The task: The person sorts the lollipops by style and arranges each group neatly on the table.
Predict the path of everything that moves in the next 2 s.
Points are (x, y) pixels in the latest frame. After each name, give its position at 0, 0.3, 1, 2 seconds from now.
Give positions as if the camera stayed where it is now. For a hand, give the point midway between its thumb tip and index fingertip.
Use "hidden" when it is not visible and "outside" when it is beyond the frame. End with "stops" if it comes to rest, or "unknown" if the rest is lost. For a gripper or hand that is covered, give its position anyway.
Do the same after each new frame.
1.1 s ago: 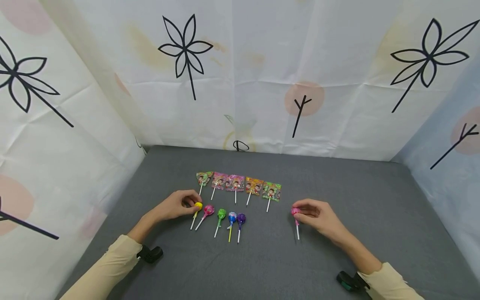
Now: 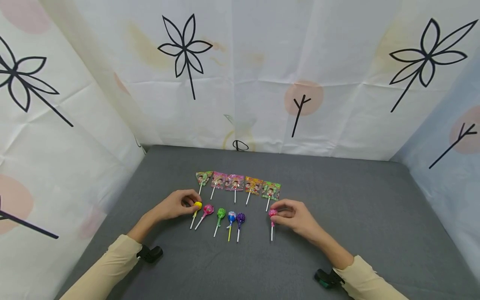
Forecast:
pink round lollipop: (272, 221) (262, 223) (251, 226) (249, 227)
right hand: (270, 216) (260, 219) (249, 222) (250, 222)

